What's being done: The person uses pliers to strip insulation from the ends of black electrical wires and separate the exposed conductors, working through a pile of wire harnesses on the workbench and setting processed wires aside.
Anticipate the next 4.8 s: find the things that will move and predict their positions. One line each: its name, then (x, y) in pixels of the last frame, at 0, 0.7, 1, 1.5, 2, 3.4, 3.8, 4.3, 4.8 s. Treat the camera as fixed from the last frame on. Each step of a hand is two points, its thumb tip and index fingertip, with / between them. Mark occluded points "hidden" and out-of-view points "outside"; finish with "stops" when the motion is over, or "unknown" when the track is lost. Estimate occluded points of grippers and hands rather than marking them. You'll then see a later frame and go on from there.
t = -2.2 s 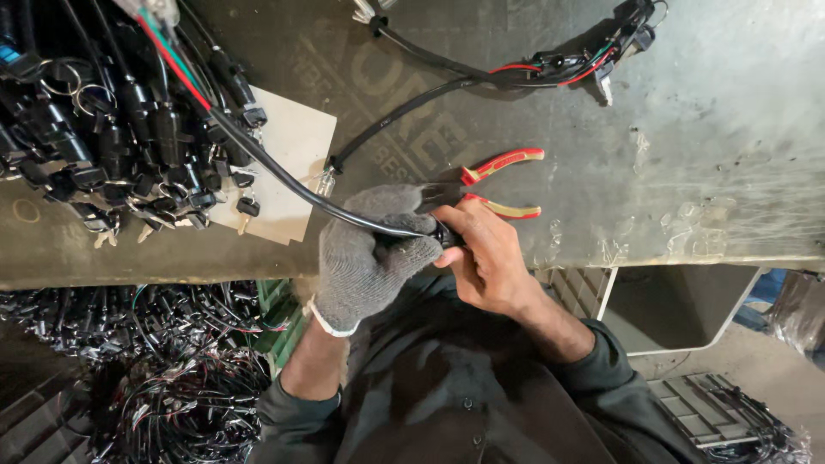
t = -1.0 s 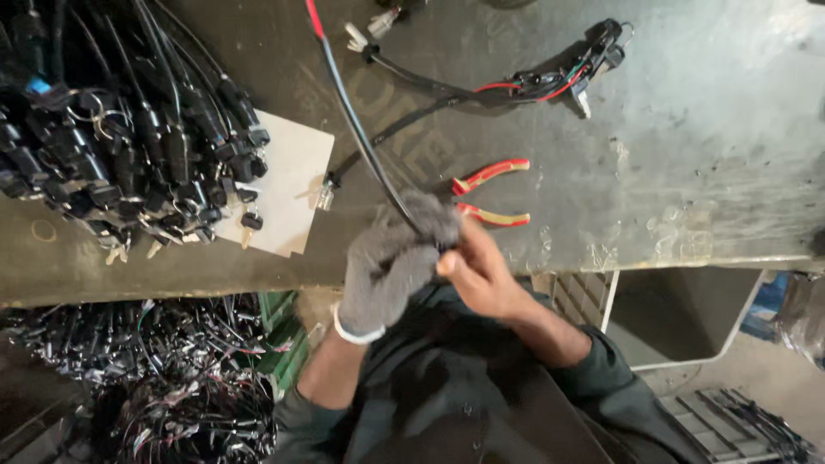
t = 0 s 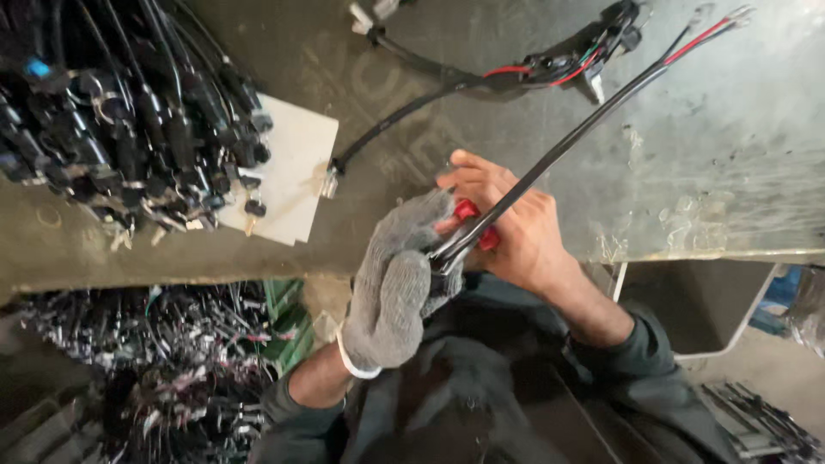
red and yellow pliers: (474, 226) (473, 236) (483, 242) (474, 252) (466, 240) (476, 173) stops
black ignition switch wire harness: (541, 165) (479, 137) (481, 146) (510, 148) (509, 192) hidden hidden hidden hidden
black ignition switch wire harness: (474, 79) (474, 79) (474, 79) (474, 79) (474, 79) (591, 120) (534, 102) (494, 97) (528, 113)
black ignition switch wire harness: (436, 94) (436, 94) (436, 94) (436, 94) (436, 94) (407, 128) (395, 132) (433, 143) (433, 143)
left hand: (418, 265)/(435, 210) (449, 268)/(414, 208) (437, 253)/(416, 218) (443, 289)/(434, 218) (448, 278)/(434, 207) (490, 186)/(464, 137) (462, 192)/(464, 143) (437, 199)/(435, 139) (467, 250)/(472, 200)
right hand: (450, 231)/(469, 205) (453, 234)/(473, 217) (476, 243)/(488, 228) (441, 234)/(461, 225) (458, 253)/(456, 226) (647, 83)/(597, 93) (489, 165)/(483, 100) (496, 122)/(479, 113) (541, 136)/(481, 132)

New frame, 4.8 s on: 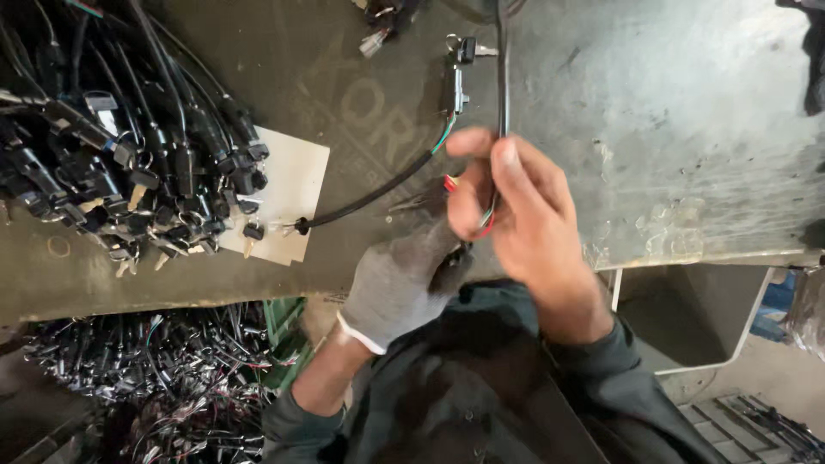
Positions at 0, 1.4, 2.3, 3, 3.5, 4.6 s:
black ignition switch wire harness: (501, 135) (580, 220) (301, 256) (338, 203) (359, 193) (374, 166)
left hand: (456, 265)/(457, 217) (455, 293)/(450, 278) (419, 268)/(384, 232) (422, 244)/(391, 210) (434, 263)/(434, 233) (396, 249)/(405, 222)
right hand: (509, 155)/(455, 154) (747, 122)/(631, 188) (443, 249)/(433, 222) (450, 247)/(433, 213) (442, 256)/(438, 257) (454, 246)/(469, 172)

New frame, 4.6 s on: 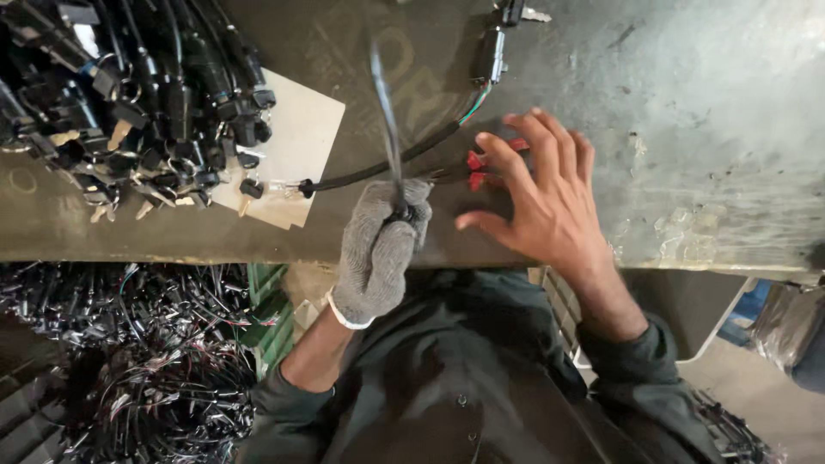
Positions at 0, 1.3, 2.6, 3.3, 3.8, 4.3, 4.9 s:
red and yellow pliers: (480, 170) (472, 228) (467, 234) (523, 153) stops
black ignition switch wire harness: (389, 129) (469, 142) (492, 195) hidden hidden hidden hidden
black ignition switch wire harness: (438, 137) (438, 137) (438, 137) (439, 133) (654, 186) (396, 264) (617, 333)
left hand: (404, 223)/(416, 195) (451, 261)/(412, 197) (448, 270)/(436, 192) (301, 200)/(242, 149) (503, 275)/(495, 235) (321, 242)/(328, 209) (552, 348)/(559, 330)
right hand: (465, 227)/(493, 149) (463, 233)/(471, 213) (457, 249)/(462, 217) (424, 149)/(419, 128) (630, 232)/(592, 239) (418, 275)/(437, 265) outside/(759, 353)

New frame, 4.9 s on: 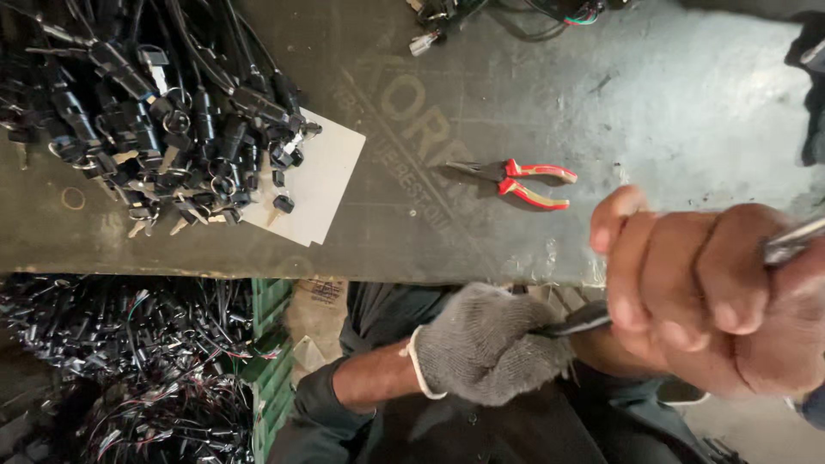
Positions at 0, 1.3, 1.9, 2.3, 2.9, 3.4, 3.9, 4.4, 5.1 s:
red and yellow pliers: (513, 178) (513, 178) (513, 178) (513, 178) (513, 178) (510, 184) (480, 229) (474, 242) (477, 254)
black ignition switch wire harness: (606, 320) (342, 198) (339, 185) (340, 205) (353, 165) (422, 133) (509, 157) (512, 179) (477, 159)
left hand: (552, 356)/(558, 341) (453, 266)/(448, 228) (432, 254)/(416, 208) (447, 283)/(455, 244) (440, 243)/(446, 235) (415, 231)/(423, 217) (473, 308)/(435, 218) (457, 277)/(442, 209) (463, 289)/(427, 225)
right hand: (815, 226)/(715, 316) (463, 261)/(457, 226) (450, 259)/(437, 238) (450, 263)/(442, 262) (447, 258)/(431, 233) (488, 203)/(520, 168) (464, 243)/(463, 216) (441, 246)/(470, 229) (448, 250)/(458, 233)

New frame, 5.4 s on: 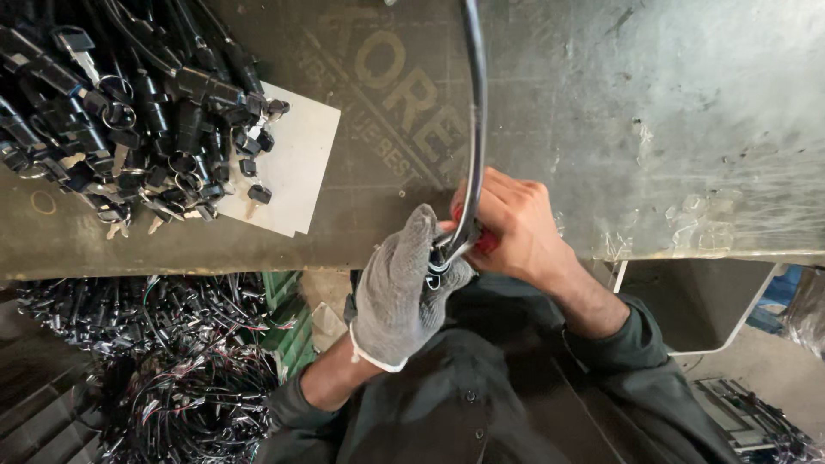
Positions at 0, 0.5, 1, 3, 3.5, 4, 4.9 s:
red and yellow pliers: (474, 235) (475, 236) hidden (475, 183) stops
black ignition switch wire harness: (478, 129) (494, 127) (536, 198) hidden hidden hidden hidden
bunch of black harnesses with white connectors: hidden hidden hidden outside (526, 14) (522, 1) outside
left hand: (460, 271)/(416, 215) (417, 238)/(409, 206) (451, 313)/(461, 228) (424, 116)/outside (460, 141)/(460, 30) (435, 109)/(418, 25) (444, 90)/(421, 41)
right hand: (436, 226)/(462, 212) (456, 248)/(474, 222) (427, 249)/(455, 224) (437, 41)/outside unknown

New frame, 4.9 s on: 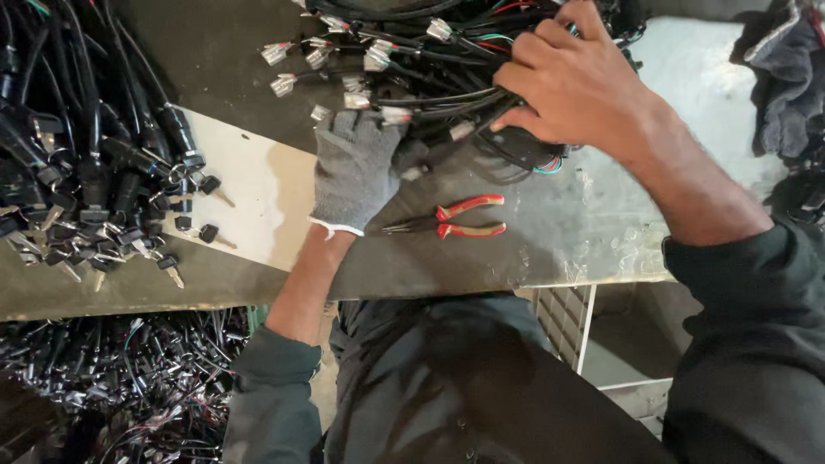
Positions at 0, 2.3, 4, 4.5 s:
bunch of black harnesses with white connectors: (477, 77) (509, 112) (511, 123) (742, 134)
left hand: (420, 146)/(401, 108) (482, 68)/(458, 24) unknown
right hand: (511, 111)/(522, 78) (492, 150)/(473, 101) (500, 148)/(477, 113) (714, 129)/(791, 47)

